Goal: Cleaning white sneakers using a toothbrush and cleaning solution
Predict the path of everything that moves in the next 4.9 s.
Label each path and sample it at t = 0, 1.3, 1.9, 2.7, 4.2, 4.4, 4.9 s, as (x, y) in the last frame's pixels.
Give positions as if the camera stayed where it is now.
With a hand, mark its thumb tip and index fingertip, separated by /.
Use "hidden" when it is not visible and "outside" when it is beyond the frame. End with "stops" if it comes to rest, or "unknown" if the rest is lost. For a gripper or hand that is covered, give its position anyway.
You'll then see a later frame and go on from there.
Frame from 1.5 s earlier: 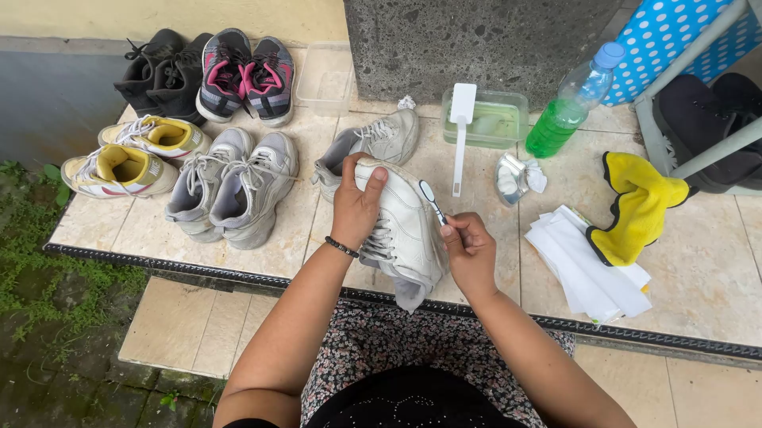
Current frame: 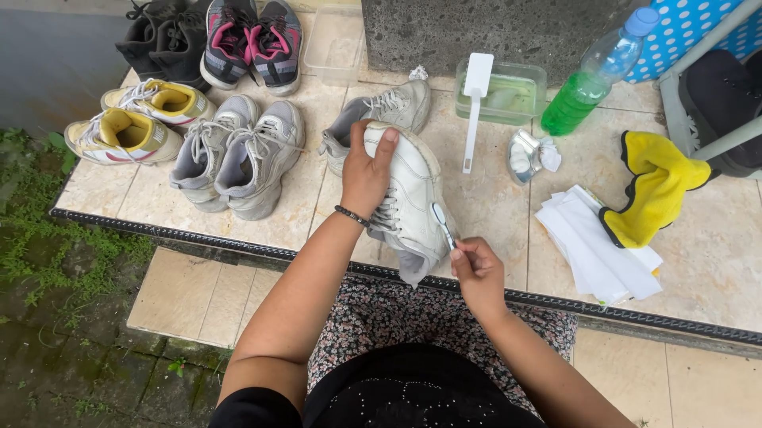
white sneaker: (406, 202) (409, 194) (437, 200) (477, 185) (452, 186) (438, 185) (492, 227)
blue and white toothbrush: (449, 235) (513, 210) (505, 208) hidden (475, 202) (489, 247) (553, 224)
left hand: (393, 125)/(377, 119) (424, 136)/(383, 113) (413, 112)/(398, 127) (441, 168)/(433, 101) (460, 182)/(401, 114) (427, 160)/(381, 127) (467, 189)/(465, 162)
right hand: (455, 250)/(453, 246) (518, 223)/(519, 220) (479, 225)/(485, 218) (504, 206)/(502, 196) (481, 226)/(480, 202) (500, 268)/(495, 249) (521, 239)/(534, 220)

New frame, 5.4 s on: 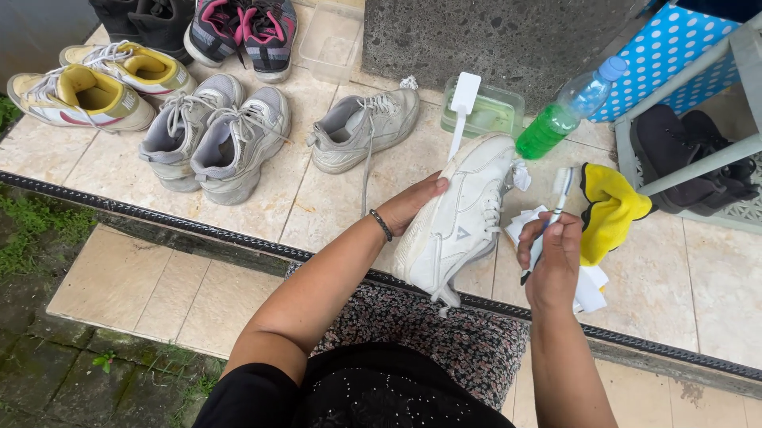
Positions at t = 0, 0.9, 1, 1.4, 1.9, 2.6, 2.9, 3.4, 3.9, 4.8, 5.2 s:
white sneaker: (458, 222) (440, 229) (435, 228) (426, 231) (421, 234) (402, 236) (409, 243) (391, 232) (392, 235) (398, 243) (400, 242)
blue and white toothbrush: (549, 225) (507, 201) (538, 188) (517, 197) (509, 195) (527, 182) (477, 205) (467, 200) (477, 190) (459, 199) (494, 175)
left hand: (452, 178)/(462, 169) (447, 190)/(461, 177) (440, 190)/(454, 176) (430, 196)/(444, 184) (423, 198)/(438, 185) (401, 203)/(417, 188) (415, 212)/(431, 190) (396, 198)/(411, 182) (392, 198)/(410, 184) (409, 216)/(422, 188) (402, 217)/(415, 185)
right hand: (561, 223)/(547, 217) (506, 202)/(505, 198) (539, 188)/(537, 185) (516, 199)/(516, 196) (507, 200)/(510, 197) (531, 184)/(531, 178) (476, 207)/(487, 205) (466, 204)/(476, 201) (480, 191)/(488, 191) (458, 199)/(468, 200) (499, 177)/(508, 179)

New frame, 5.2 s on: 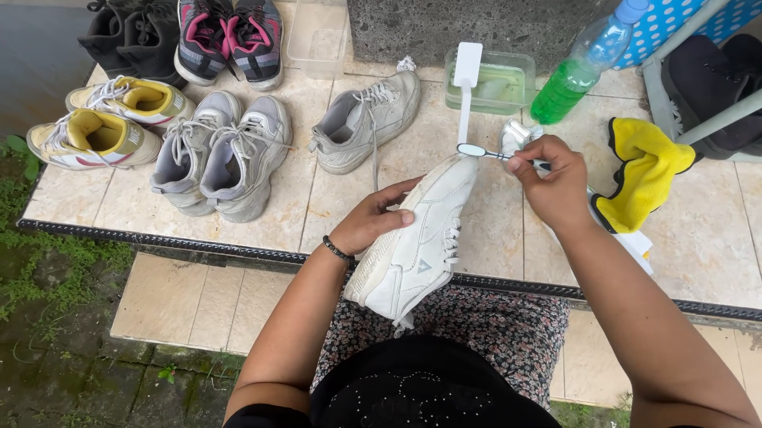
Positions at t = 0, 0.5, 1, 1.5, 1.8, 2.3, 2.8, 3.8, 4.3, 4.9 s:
white sneaker: (413, 243) (415, 236) (419, 234) (406, 224) (432, 180) (406, 162) (390, 163) (432, 181) (395, 168) (382, 152)
blue and white toothbrush: (504, 157) (474, 192) (458, 206) (526, 140) (463, 166) (457, 197) (450, 212) (459, 176) (495, 204) (447, 232)
left hand: (411, 218)/(421, 181) (408, 206)/(421, 179) (411, 194)/(425, 180) (397, 181)/(405, 160) (426, 176)/(384, 137) (410, 171)/(357, 134) (377, 168)/(338, 132) (421, 186)/(386, 142) (350, 150)/(360, 127) (357, 150)/(319, 128)
right hand: (510, 159)/(519, 159) (472, 193)/(485, 192) (461, 208)/(473, 205) (532, 143)/(541, 143) (477, 179)/(472, 168) (469, 209)/(463, 201) (462, 223)/(457, 214) (471, 191)/(465, 179) (498, 221)/(497, 191) (457, 246)/(454, 230)

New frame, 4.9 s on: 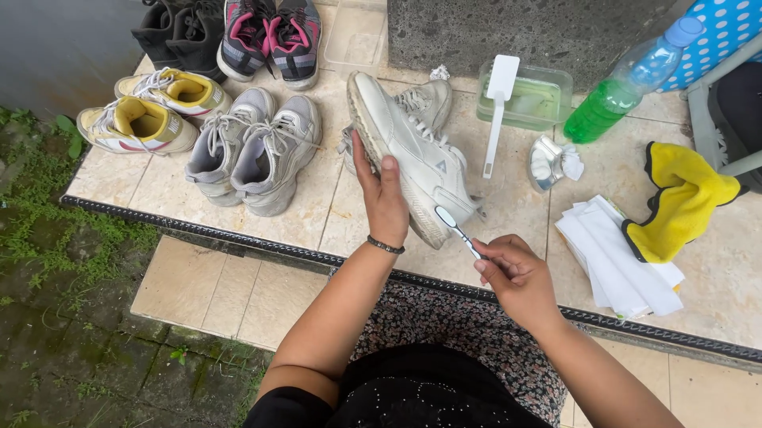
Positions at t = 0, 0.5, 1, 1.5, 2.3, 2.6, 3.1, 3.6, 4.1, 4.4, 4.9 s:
white sneaker: (412, 160) (412, 162) (428, 166) (413, 159) (398, 158) (401, 157) (423, 167) (422, 187) (407, 203) (415, 215) (440, 232)
blue and white toothbrush: (469, 246) (462, 240) (461, 234) (464, 241) (469, 254) (466, 248) (474, 237) (541, 198) (531, 227) (522, 233) (494, 228)
left hand: (388, 157)/(352, 132) (401, 161)/(355, 136) (410, 161)/(368, 139) (380, 151)/(348, 136) (360, 145)/(335, 137) (364, 147)/(339, 134) (385, 159)/(364, 139) (375, 172)/(387, 152) (361, 180)/(427, 165) (370, 176)/(447, 180) (385, 178)/(453, 193)
right hand: (478, 261)/(476, 244) (471, 254)/(470, 240) (468, 246)/(466, 232) (473, 258)/(472, 243) (477, 269)/(476, 254) (479, 264)/(477, 249) (484, 253)/(486, 237) (542, 221)/(550, 203) (528, 239)/(535, 222) (522, 244)/(527, 227) (504, 236)/(505, 224)

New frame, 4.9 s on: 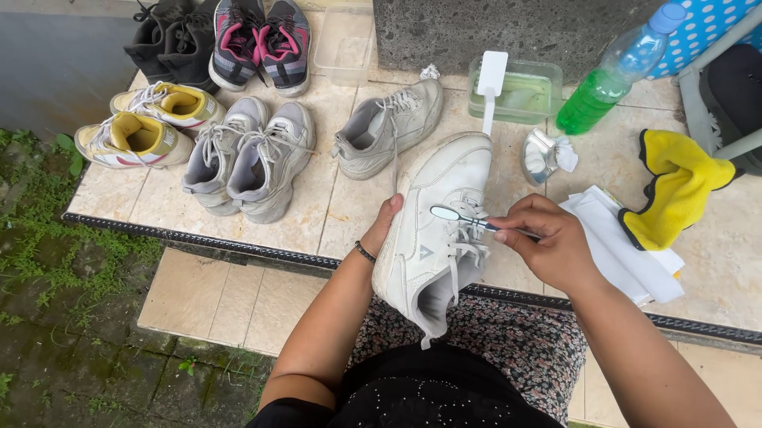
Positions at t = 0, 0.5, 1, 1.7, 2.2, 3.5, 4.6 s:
white sneaker: (433, 232) (430, 243) (429, 244) (433, 248) (436, 243) (435, 233) (438, 228)
blue and white toothbrush: (486, 225) (495, 207) (528, 205) (529, 207) (546, 188) (547, 176) (547, 173)
left hand: (376, 180)/(445, 192) (382, 198)/(430, 206) (400, 212)/(431, 216) (408, 220)/(434, 202) (416, 235)/(441, 188) (406, 216)/(426, 184) (407, 204)/(427, 187)
right hand: (495, 233)/(496, 220) (504, 218)/(505, 204) (537, 215)/(534, 200) (535, 214)/(540, 202) (552, 201)/(553, 186) (546, 186)/(549, 172) (549, 188)/(552, 173)

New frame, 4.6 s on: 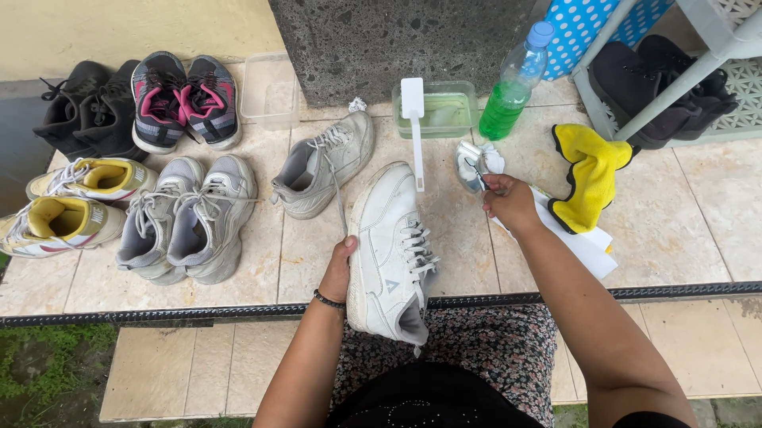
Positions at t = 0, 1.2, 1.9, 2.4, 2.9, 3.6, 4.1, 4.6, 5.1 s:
white sneaker: (391, 253) (393, 277) (388, 293) (388, 293) (388, 292) (387, 293) (388, 290) (396, 288) (415, 250)
blue and white toothbrush: (481, 181) (478, 223) (489, 223) (494, 217) (487, 221) (483, 225) (475, 224) (465, 226) (452, 202)
left hand: (355, 237)/(373, 216) (365, 248)/(389, 216) (347, 263)/(391, 231) (345, 263)/(392, 238) (354, 259)/(387, 226) (350, 262)/(385, 228) (352, 258)/(384, 227) (356, 261)/(385, 228) (381, 238)/(396, 202)
right hand: (486, 194)/(485, 180) (484, 226)/(479, 214) (497, 227)/(490, 215) (504, 222)/(498, 213) (493, 218)/(487, 218) (490, 221)/(482, 220) (484, 224)/(474, 220) (478, 229)/(468, 221) (457, 210)/(458, 198)

